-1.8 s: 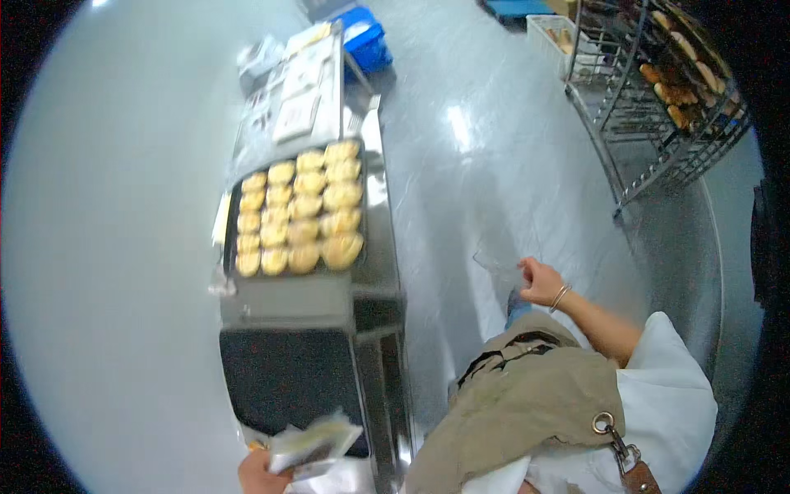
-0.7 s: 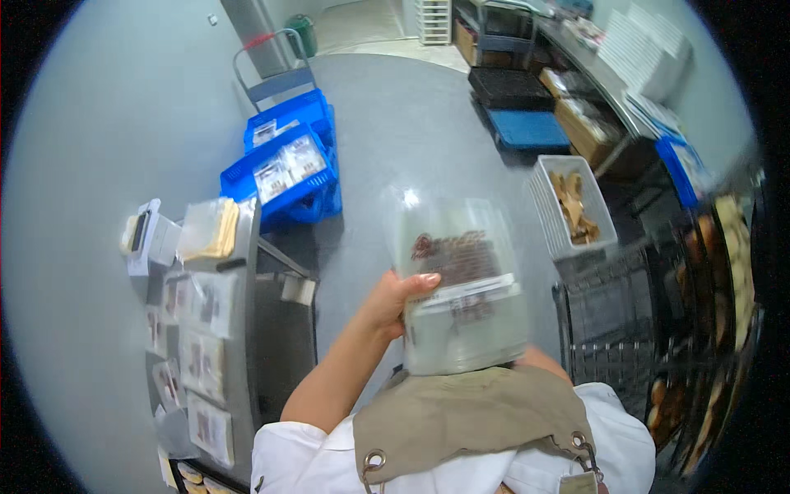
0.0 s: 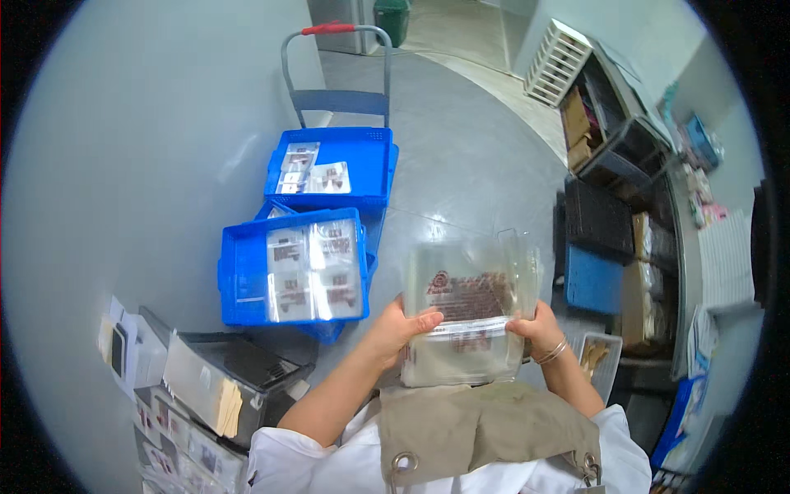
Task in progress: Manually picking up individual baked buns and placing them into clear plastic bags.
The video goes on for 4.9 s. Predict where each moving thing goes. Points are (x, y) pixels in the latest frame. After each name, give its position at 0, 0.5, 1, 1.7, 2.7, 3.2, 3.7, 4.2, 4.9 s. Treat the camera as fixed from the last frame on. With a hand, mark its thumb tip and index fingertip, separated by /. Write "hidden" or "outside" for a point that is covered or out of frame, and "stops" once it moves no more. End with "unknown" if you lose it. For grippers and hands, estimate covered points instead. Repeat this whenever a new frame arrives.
stack of printed clear plastic bags: (464, 314) (385, 122) (357, 149) (356, 160) (387, 162) (393, 163) (363, 187) (364, 186) (346, 176)
clear plastic tongs: (521, 269) (380, 122) (355, 156) (335, 187) (353, 176) (354, 192) (329, 193) (344, 186) (324, 181)
left hand: (439, 315)/(429, 290) (400, 166)/(400, 168) (383, 170)/(386, 175) (382, 165)/(385, 175) (414, 159)/(417, 167) (420, 159)/(424, 162) (383, 189)/(386, 194) (383, 193)/(393, 193) (368, 171)/(353, 177)
right hand: (507, 323)/(504, 301) (411, 119)/(396, 116) (368, 147)/(365, 154) (346, 177)/(337, 188) (365, 168)/(359, 171) (359, 182)/(346, 189) (335, 185)/(324, 189) (347, 174)/(334, 182) (331, 176)/(322, 176)

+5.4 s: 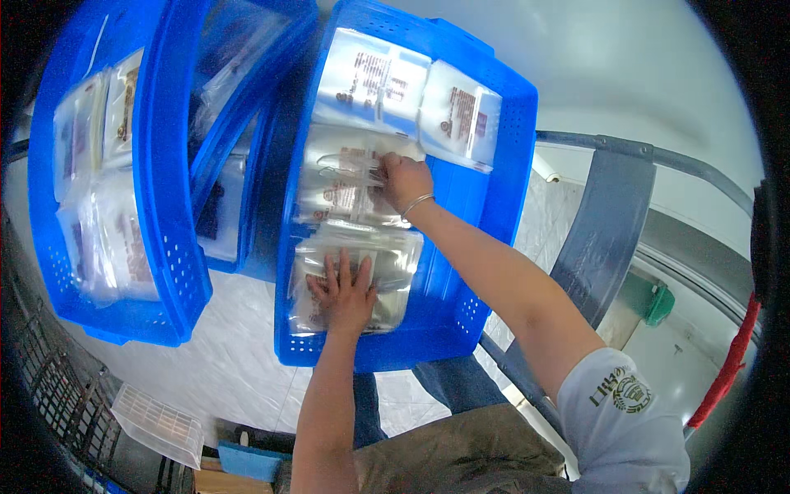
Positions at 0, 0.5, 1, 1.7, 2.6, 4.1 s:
clear plastic tongs: (360, 167) (366, 149) (468, 202) (423, 225) (544, 214) (497, 220)
blue plastic crate: (405, 191) (405, 191) (405, 191) (397, 193) (413, 188) (407, 208)
left hand: (376, 288)/(364, 260) (375, 292)/(365, 262) (432, 314)/(435, 300) (313, 340)/(307, 330) (328, 331)/(317, 319) (307, 331)/(300, 320)
right hand: (386, 179)/(389, 163) (392, 134)/(387, 127) (435, 219)/(445, 216) (395, 247)/(409, 240) (514, 240)/(523, 232) (489, 249)/(501, 236)

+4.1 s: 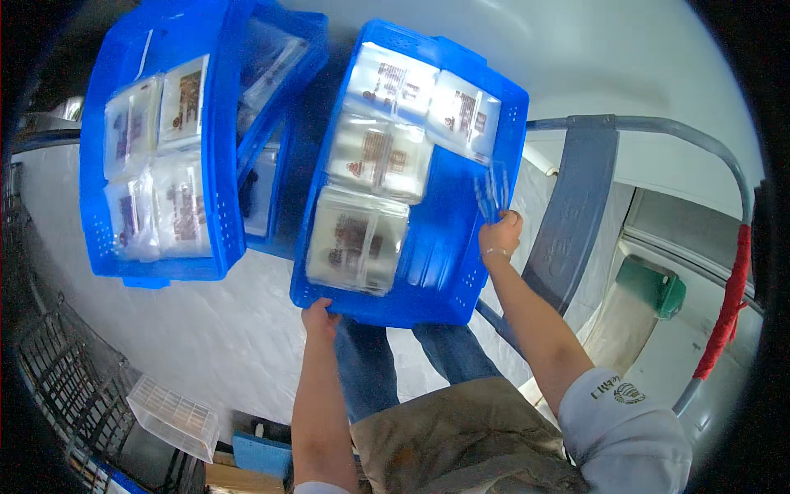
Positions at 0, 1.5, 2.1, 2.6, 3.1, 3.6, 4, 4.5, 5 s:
clear plastic tongs: (494, 198) (163, 219) hidden hidden hidden hidden hidden hidden hidden
blue plastic crate: (411, 179) (369, 140) stops
left hand: (328, 299)/(322, 291) (128, 373)/(142, 376) (60, 300)/(66, 302) unknown
right hand: (489, 223)/(499, 211) (173, 253)/(182, 238) unknown

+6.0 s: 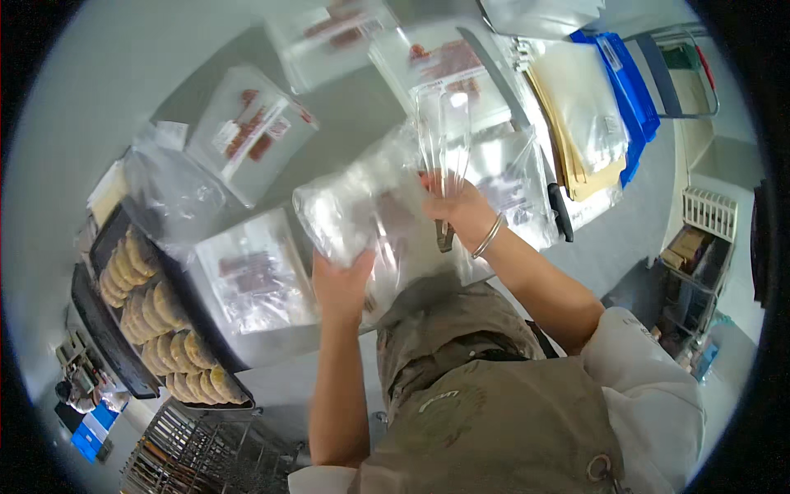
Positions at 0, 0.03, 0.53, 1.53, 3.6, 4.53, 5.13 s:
clear plastic tongs: (443, 154) (439, 154) (361, 154) (361, 154) hidden hidden (400, 145)
stack of printed clear plastic bags: (377, 222) (369, 221) (283, 401) (283, 455) (284, 183) (221, 373) (209, 458)
clear plastic outer wrapper: (373, 217) (365, 216) (274, 407) (281, 452) (164, 186) (138, 177) (138, 177)
left hand: (367, 252)/(341, 233) (360, 258)/(331, 238) (285, 460)/(238, 421) (281, 479)/(258, 458) (144, 243)/(150, 237) (201, 418)/(192, 368) (204, 477)/(191, 471)
right hand: (426, 207)/(423, 181) (422, 207)/(423, 179) (299, 350)/(223, 301) (276, 448)/(269, 447) (349, 171)/(350, 110) (322, 210)/(296, 160) (427, 157)/(442, 150)

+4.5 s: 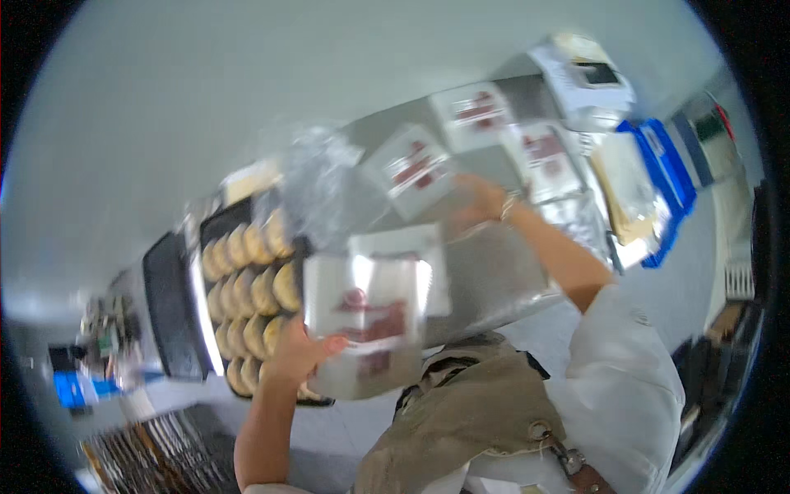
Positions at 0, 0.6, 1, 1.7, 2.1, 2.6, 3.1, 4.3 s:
clear plastic tongs: hidden (513, 197) (298, 340) (176, 305) (167, 357) (128, 356) (135, 450) (108, 441)
stack of printed clear plastic bags: (364, 324) (250, 443) (218, 414) (168, 388) (184, 342) (162, 339) hidden hidden
black baking tray of round buns: hidden hidden hidden hidden hidden hidden (123, 488) (114, 470)
left hand: (343, 346)/(337, 313) (224, 468)/(210, 457) (194, 436)/(185, 424) (146, 383)/(146, 377) (179, 332)/(180, 326) (169, 370)/(161, 359) outside outside
right hand: (464, 228)/(450, 193) (524, 213)/(534, 208) (343, 342)/(338, 331) (210, 320)/(202, 293) (187, 373)/(196, 350) (143, 359)/(141, 346) (145, 450)/(146, 449) (117, 450)/(117, 449)

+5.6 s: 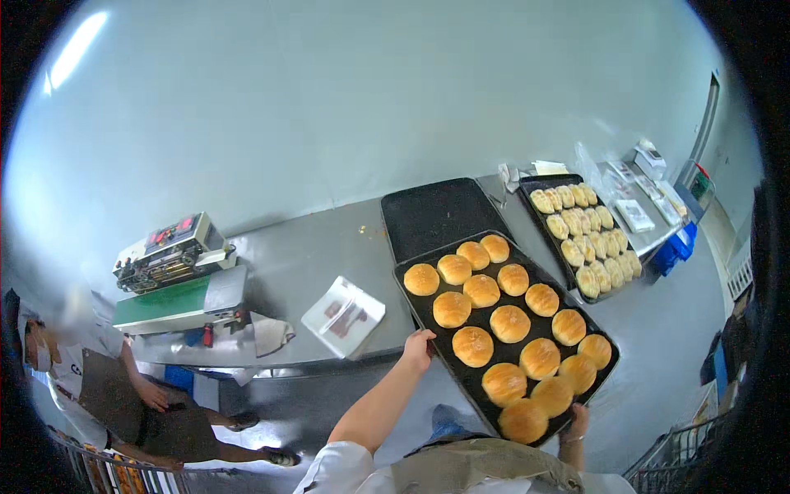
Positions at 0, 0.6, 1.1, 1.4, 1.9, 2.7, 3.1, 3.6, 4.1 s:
clear plastic tongs: hidden (524, 313) (458, 347) (461, 342) (467, 335) (471, 292) (476, 261) (485, 252) (450, 321)
black baking tray of round buns: (506, 333) (452, 254) stops
round golden bun: (523, 421) (523, 421) (523, 421) (463, 334) (458, 338) (473, 289) (485, 256) (492, 234) (448, 328)
round golden bun: (504, 383) (504, 383) (504, 383) (504, 383) (440, 299) (452, 241) (460, 229) (424, 264) (424, 264)
left hand: (430, 335)/(427, 332) (285, 335)/(267, 333) (333, 334)/(328, 327) (366, 348)/(365, 337) (364, 339)/(360, 340) (356, 335)/(356, 333) (357, 334)/(359, 332) (355, 330)/(356, 329) (361, 334)/(360, 334)
right hand: (573, 403)/(574, 393) (509, 335)/(528, 322) (454, 375)/(490, 344) (457, 363)/(486, 343) (475, 362)/(491, 320) (473, 313)/(480, 275) (477, 284)/(492, 251) (478, 271)/(501, 239) (472, 341)/(471, 309)

